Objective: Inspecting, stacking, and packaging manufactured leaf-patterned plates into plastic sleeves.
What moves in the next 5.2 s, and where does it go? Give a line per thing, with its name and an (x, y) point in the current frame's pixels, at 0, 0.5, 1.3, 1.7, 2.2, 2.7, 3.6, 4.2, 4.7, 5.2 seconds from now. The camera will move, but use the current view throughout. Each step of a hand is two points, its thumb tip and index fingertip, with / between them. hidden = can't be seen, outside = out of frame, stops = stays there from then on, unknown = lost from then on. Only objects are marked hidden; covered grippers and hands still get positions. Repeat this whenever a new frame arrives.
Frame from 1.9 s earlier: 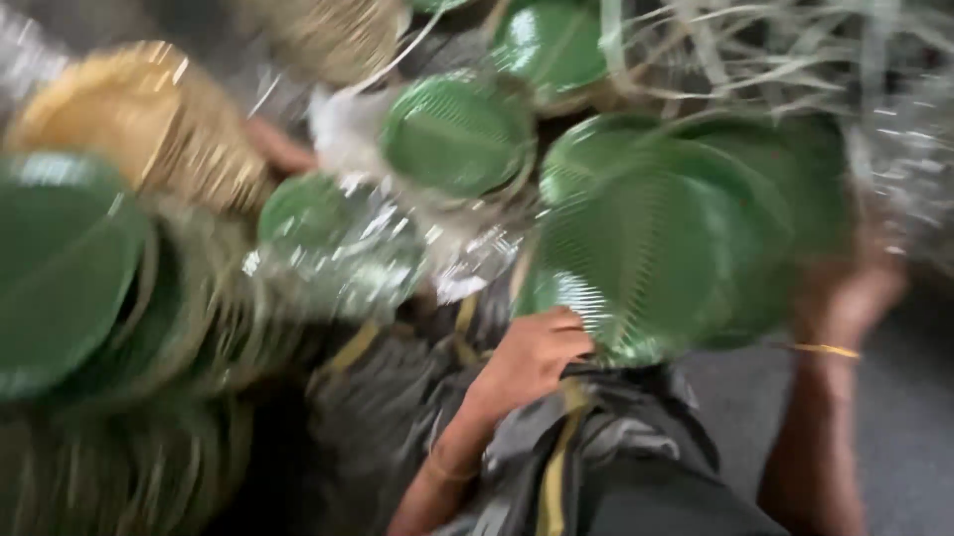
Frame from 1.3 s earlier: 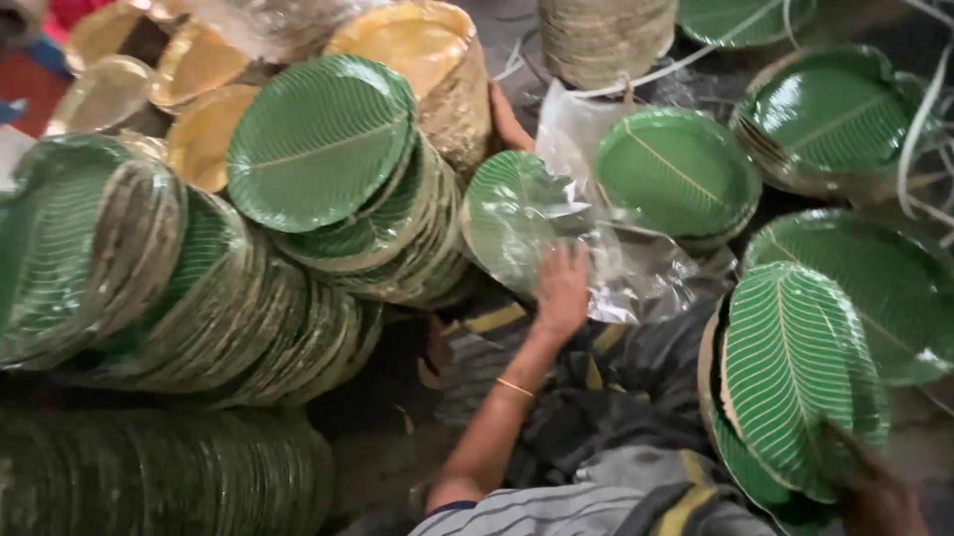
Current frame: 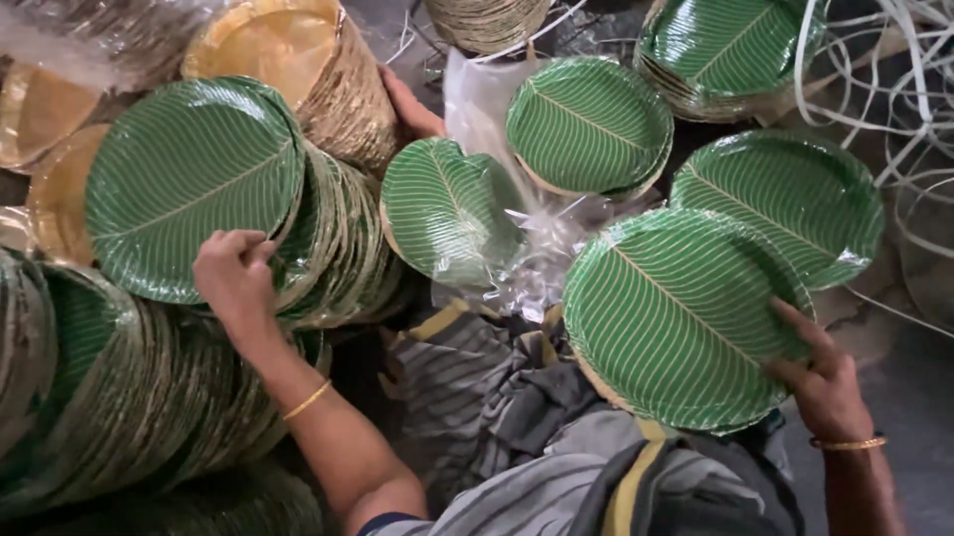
stack of green leaf-patterned plates: (689, 320) (677, 325) (681, 322) (678, 339) (705, 360) (813, 346) (925, 488) (909, 504) (935, 502) (933, 498)
green leaf-patterned plate: (194, 189) (387, 142) (695, 316) hidden hidden hidden hidden hidden hidden hidden
green leaf-patterned plate: (586, 125) (586, 125) (586, 125) (586, 125) (586, 125) (586, 125) (586, 125) (586, 136) (800, 268) (787, 280)
green leaf-patterned plate: hidden hidden hidden hidden hidden hidden hidden (637, 180) (637, 180) (570, 160)
left hand: (266, 248)/(258, 236) (427, 323)/(434, 315) (729, 357)/(712, 289) (623, 286)/(590, 248) (608, 341)/(609, 316) (665, 322)/(655, 279) (544, 277)/(536, 277) (583, 198)/(586, 192) (748, 345)/(748, 330) (593, 233)/(589, 219)
right hand: (770, 367)/(776, 307) (782, 341)/(780, 308) (755, 357)/(787, 313) (758, 368)/(776, 330) (786, 396)/(795, 387) (873, 410)/outside outside outside outside outside

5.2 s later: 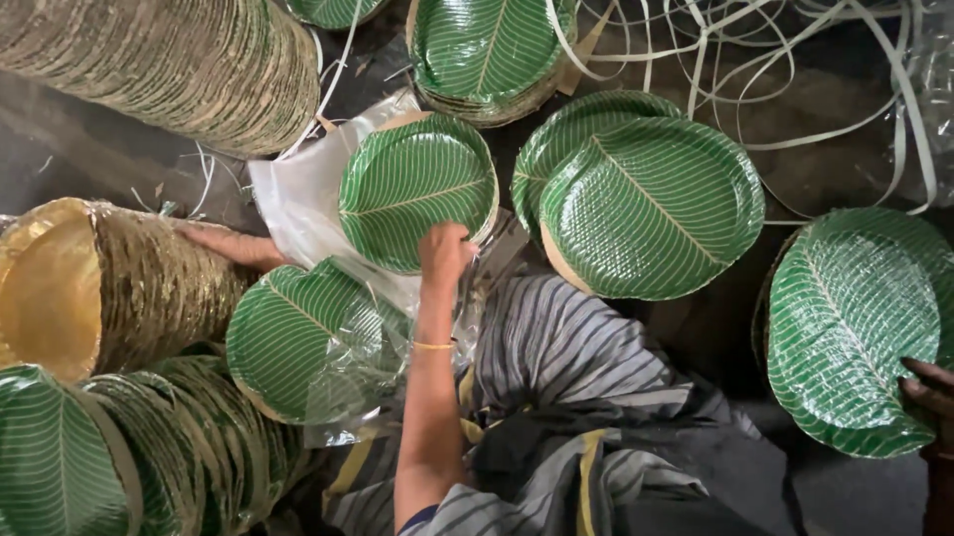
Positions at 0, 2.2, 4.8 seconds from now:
green leaf-patterned plate: (417, 191) (392, 192) hidden
left hand: (475, 245)/(464, 235) (427, 239)/(424, 243) outside

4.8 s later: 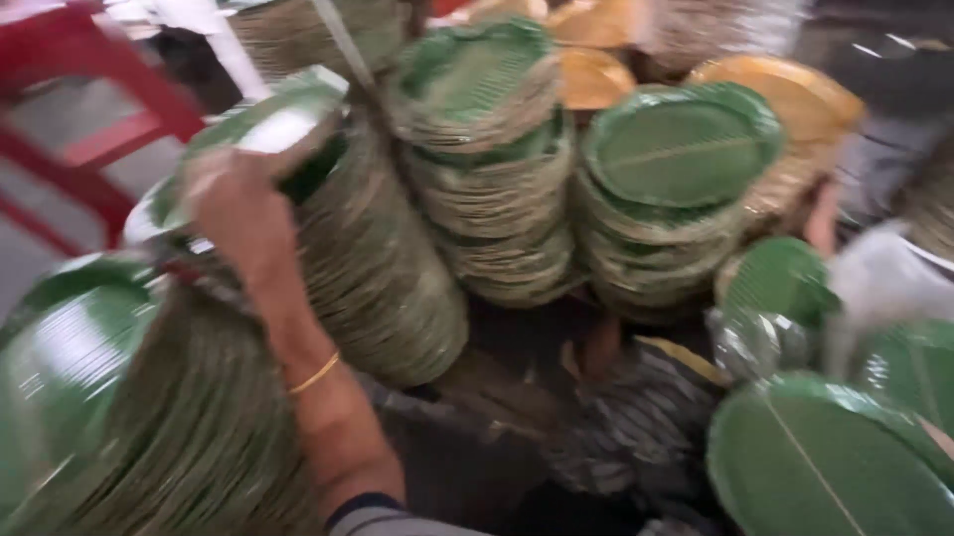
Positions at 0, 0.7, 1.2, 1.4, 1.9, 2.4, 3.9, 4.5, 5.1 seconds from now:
stack of green leaf-patterned plates: hidden outside outside outside (875, 512) (873, 511) (867, 501) (879, 513) (866, 512)
bunch of round green plates: (253, 149) outside (867, 508) (816, 472) (779, 424) (816, 463) (815, 456) (794, 439) (816, 465)
left hand: (266, 181)/(267, 178) outside outside outside (703, 432)/(700, 428) (783, 531)/(792, 511) outside/(780, 527) (710, 471)/(739, 450) outside/(813, 526)

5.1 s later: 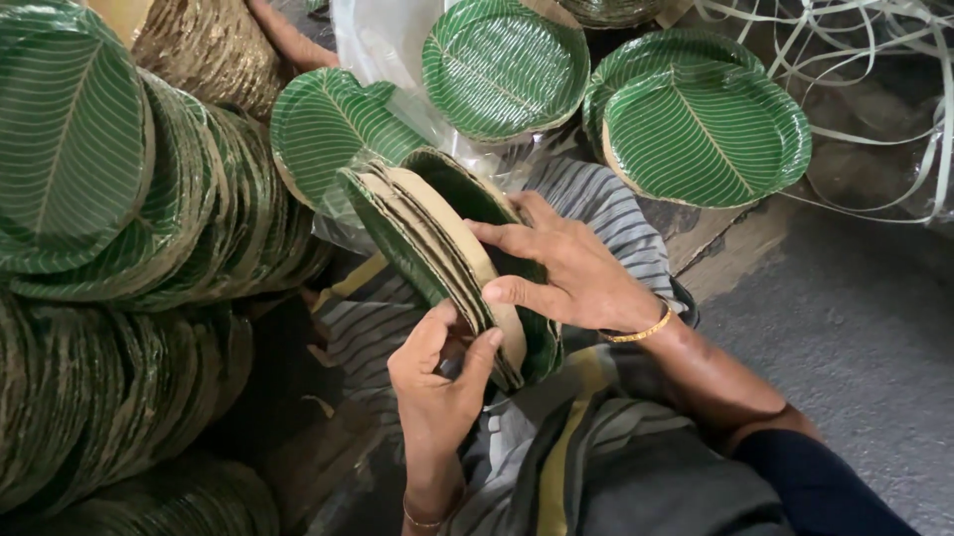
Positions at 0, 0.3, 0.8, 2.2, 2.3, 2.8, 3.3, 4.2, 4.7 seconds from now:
stack of green leaf-patterned plates: (480, 265) (478, 264) (481, 262) (569, 234) (605, 221) (605, 249) (552, 247) (614, 241) (606, 261)
bunch of round green plates: (432, 272) (434, 272) (409, 279) hidden hidden hidden hidden hidden hidden
left hand: (493, 332)/(479, 307) (485, 334)/(475, 325) (429, 351)/(414, 322) (576, 292)/(570, 259) (523, 235)/(506, 211) (519, 247)/(513, 236) (521, 255)/(506, 256) (625, 324)/(622, 278) (524, 245)/(515, 234)
right hand: (491, 296)/(471, 220) (492, 299)/(472, 221) (502, 303)/(482, 218) (642, 231)/(652, 147) (682, 228)/(692, 150) (691, 234)/(688, 162) (560, 162)/(541, 118) (683, 226)/(676, 142) (766, 191)/(716, 194)

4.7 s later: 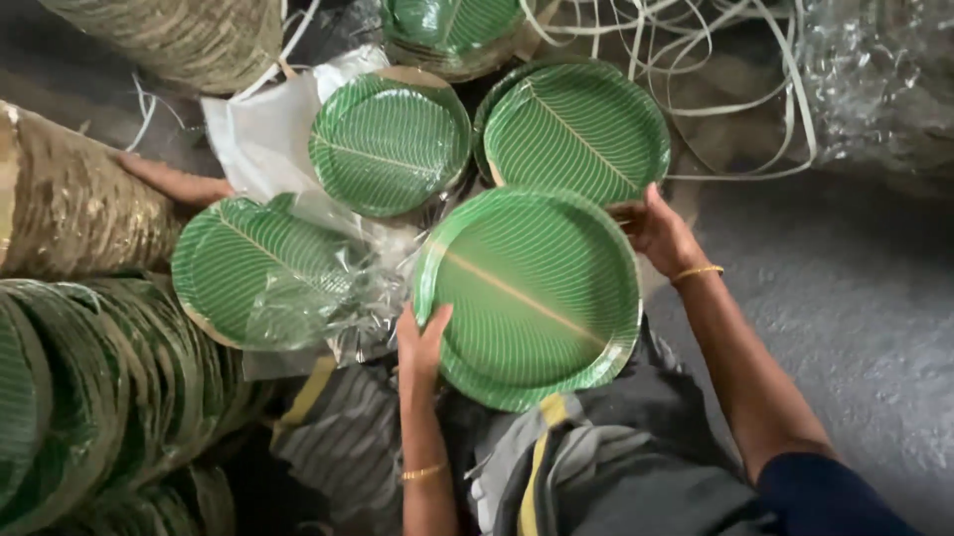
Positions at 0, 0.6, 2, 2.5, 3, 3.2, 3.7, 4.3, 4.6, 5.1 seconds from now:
stack of green leaf-patterned plates: (528, 298) (542, 265) (543, 240) (512, 211) (483, 185) (499, 192) (528, 220) (527, 241) (537, 241) (534, 249)
left hand: (448, 307)/(439, 298) (454, 270)/(428, 263) (462, 244)/(468, 241) unknown
right hand: (640, 195)/(606, 206) (492, 284)/(498, 217) (520, 283)/(475, 259) unknown

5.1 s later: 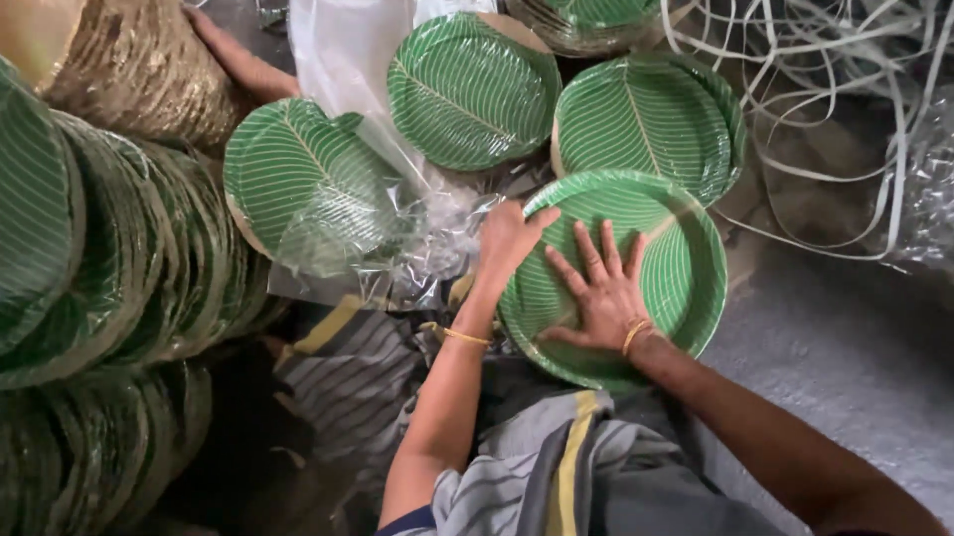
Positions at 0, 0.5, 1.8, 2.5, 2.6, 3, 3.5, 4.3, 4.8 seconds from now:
stack of green leaf-patterned plates: (613, 280) (602, 290) (617, 299) (609, 271) (603, 293) (600, 281) stops
clear plastic sleeve: (380, 246) (378, 242) (359, 237) (397, 221) (410, 221) (552, 271) (589, 260) (596, 275) (599, 279)
left hand: (557, 212)/(524, 222) (440, 287)/(442, 266) (504, 252)/(496, 254) (360, 207)/(363, 202) (388, 216)/(389, 218) (598, 359)/(590, 337) (518, 241)/(495, 214) (449, 305)/(443, 293) (452, 238)/(462, 248)
right hand: (544, 335)/(550, 247) (529, 335)/(544, 244) (537, 330)/(547, 249) (542, 306)/(543, 264) (538, 305)/(522, 278) (736, 219)/(628, 210) (687, 256)/(678, 237) (727, 253)/(745, 213) (745, 229)/(766, 195)

